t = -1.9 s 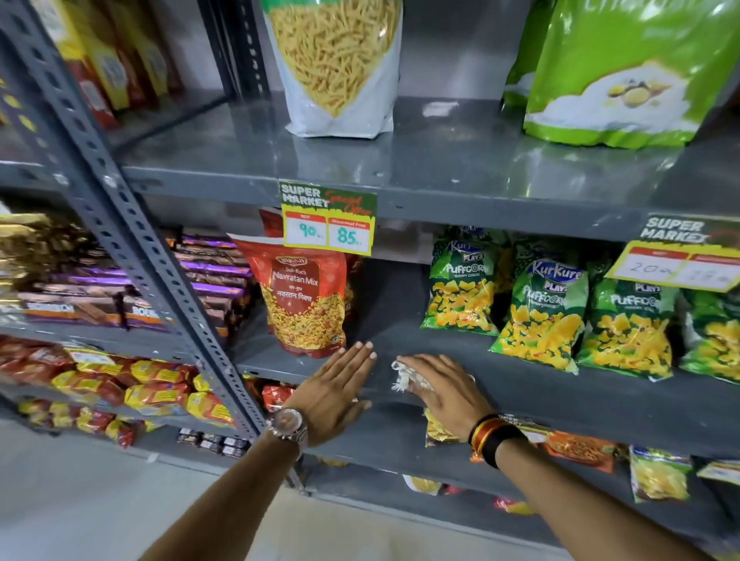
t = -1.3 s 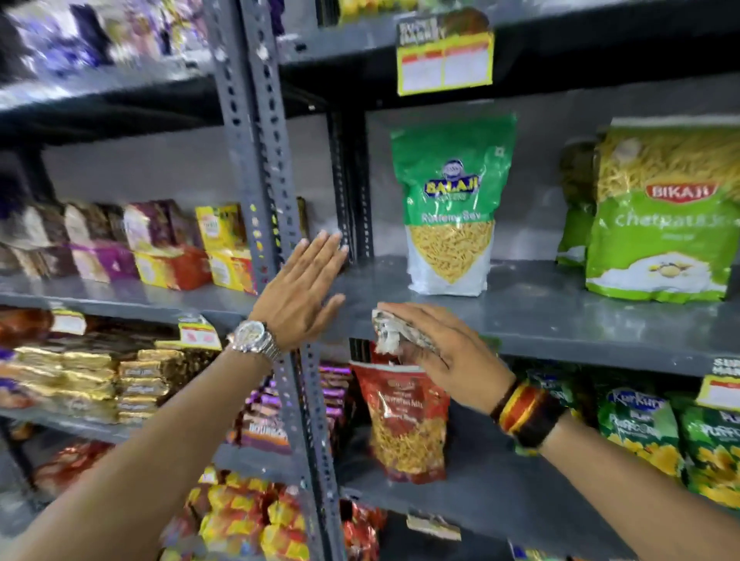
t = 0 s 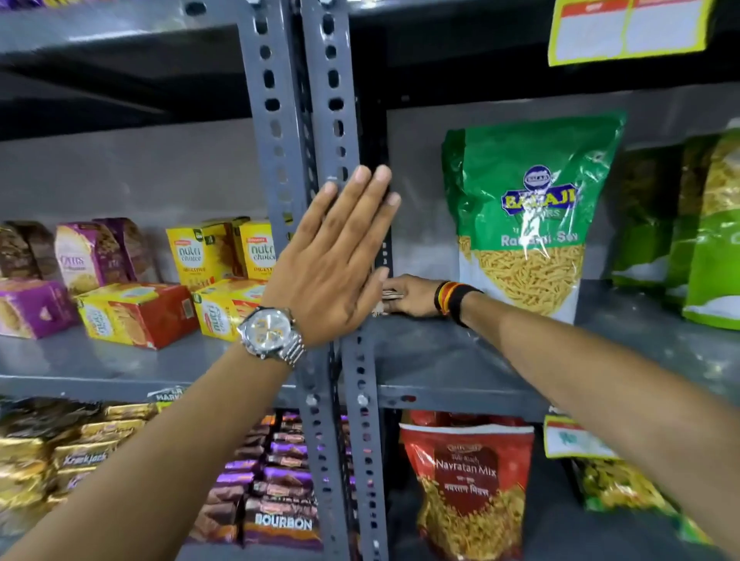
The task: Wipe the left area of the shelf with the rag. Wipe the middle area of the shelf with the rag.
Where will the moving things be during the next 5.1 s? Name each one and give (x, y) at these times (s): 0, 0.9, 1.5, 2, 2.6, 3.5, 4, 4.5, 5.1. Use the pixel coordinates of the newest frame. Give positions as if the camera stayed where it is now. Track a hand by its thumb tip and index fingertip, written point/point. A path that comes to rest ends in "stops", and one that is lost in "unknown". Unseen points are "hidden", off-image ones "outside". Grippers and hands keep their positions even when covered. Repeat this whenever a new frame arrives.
grey-white checked rag: (387, 300) (395, 294) (389, 307) (381, 317) (405, 257) (466, 323) (510, 356) (557, 340) (638, 337)
left hand: (384, 260)/(386, 186) (385, 257)/(387, 184) (383, 259)/(386, 190) (384, 261)/(386, 191) (383, 260)/(386, 188) (382, 260)/(389, 188) (382, 262)/(387, 190) (533, 394)/(490, 329) (551, 411)/(497, 337)
right hand: (380, 309)/(371, 300) (399, 301)/(380, 282) (400, 312)/(376, 303) (391, 324)/(366, 311) (408, 268)/(392, 243) (471, 336)/(443, 312) (527, 366)/(489, 343) (568, 353)/(537, 328) (654, 350)/(618, 330)

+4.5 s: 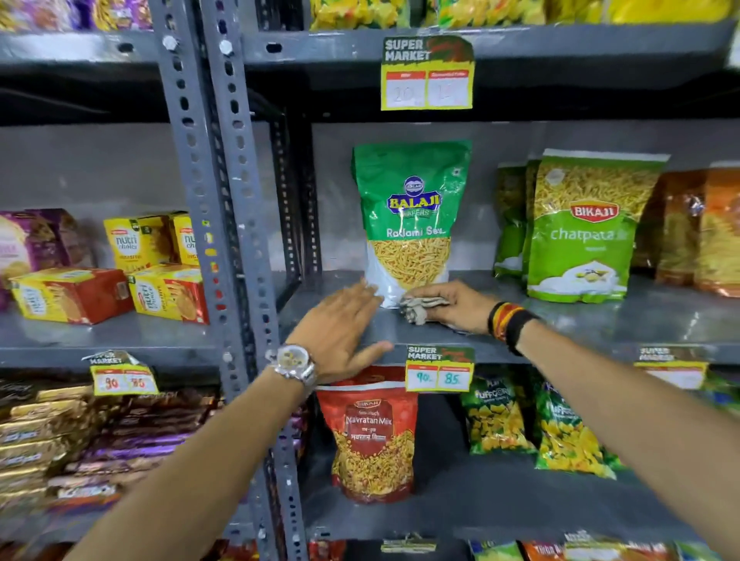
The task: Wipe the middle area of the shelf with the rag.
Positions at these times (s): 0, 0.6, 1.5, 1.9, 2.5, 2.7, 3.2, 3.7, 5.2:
grey-white checked rag: (421, 308) (477, 304) (455, 257) (446, 274) (503, 288) (492, 307) (580, 290) (579, 328) (654, 343)
left hand: (390, 341)/(373, 300) (408, 356)/(383, 308) (436, 343)/(427, 316) (435, 345)/(427, 318) (446, 342)/(428, 315) (443, 344)/(428, 316) (471, 346)/(443, 318) (538, 355)/(500, 311) (613, 358)/(554, 311)
right hand: (427, 316)/(409, 300) (485, 313)/(465, 300) (466, 262)/(449, 253) (452, 278)/(437, 268) (506, 292)/(488, 276) (502, 316)/(480, 300) (586, 293)/(564, 278) (599, 330)/(566, 315) (688, 338)/(644, 323)

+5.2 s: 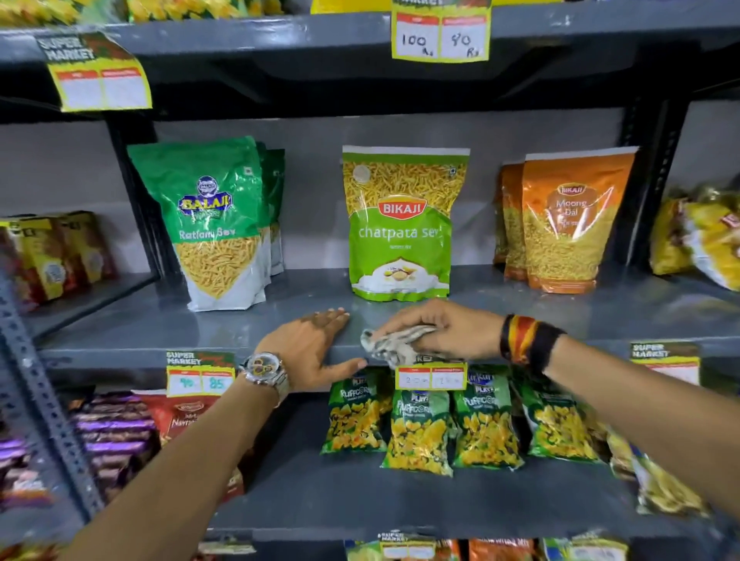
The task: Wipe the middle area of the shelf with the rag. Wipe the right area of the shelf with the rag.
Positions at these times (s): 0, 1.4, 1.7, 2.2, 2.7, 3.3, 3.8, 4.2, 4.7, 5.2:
grey-white checked rag: (397, 345) (537, 274) (477, 257) (451, 263) (490, 290) (534, 317) (558, 278) (559, 308) (594, 309) (637, 273)
left hand: (363, 361)/(345, 312) (452, 351)/(427, 307) (453, 351)/(429, 304) (451, 353)/(432, 303) (455, 352)/(432, 306) (455, 353)/(428, 312) (533, 356)/(496, 301) (536, 358)/(498, 302) (533, 359)/(497, 304) (603, 357)/(557, 302)
right hand: (427, 339)/(391, 325) (546, 279)/(525, 256) (482, 259)/(469, 248) (459, 264)/(451, 262) (494, 288)/(468, 277) (547, 324)/(512, 304) (565, 280)/(546, 268) (572, 311)/(546, 297) (604, 317)/(578, 299) (643, 273)/(616, 261)

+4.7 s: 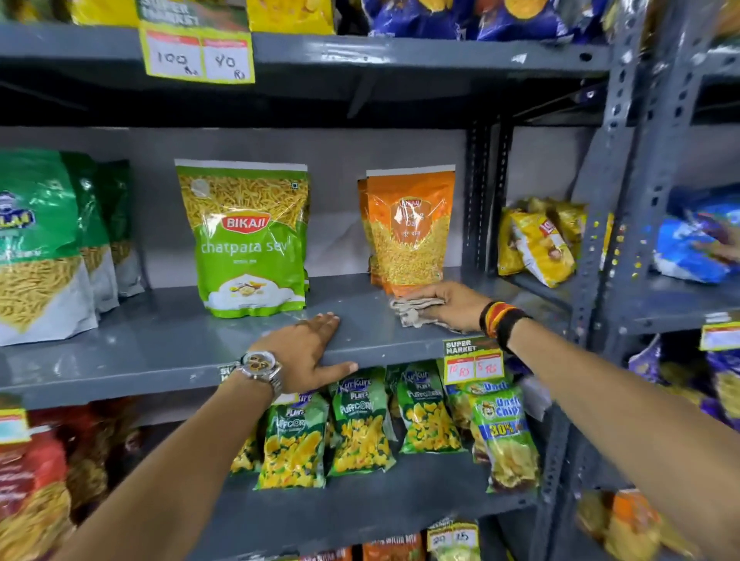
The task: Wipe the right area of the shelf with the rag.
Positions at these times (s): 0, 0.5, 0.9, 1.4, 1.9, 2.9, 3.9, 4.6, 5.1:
grey-white checked rag: (416, 311) (454, 276) (449, 295) (488, 253) (472, 251) (498, 268) (432, 315) (457, 356) (396, 477)
left hand: (354, 364)/(337, 312) (416, 355)/(391, 307) (422, 353)/(392, 306) (450, 343)/(425, 297) (452, 338)/(424, 296) (434, 343)/(407, 302) (384, 357)/(364, 310) (377, 362)/(361, 320) (349, 535)/(333, 496)
right hand: (423, 317)/(404, 303) (458, 276)/(439, 266) (456, 297)/(435, 287) (495, 258)/(482, 245) (474, 253)/(466, 248) (498, 274)/(489, 260) (435, 320)/(423, 306) (468, 362)/(446, 340) (407, 477)/(382, 470)

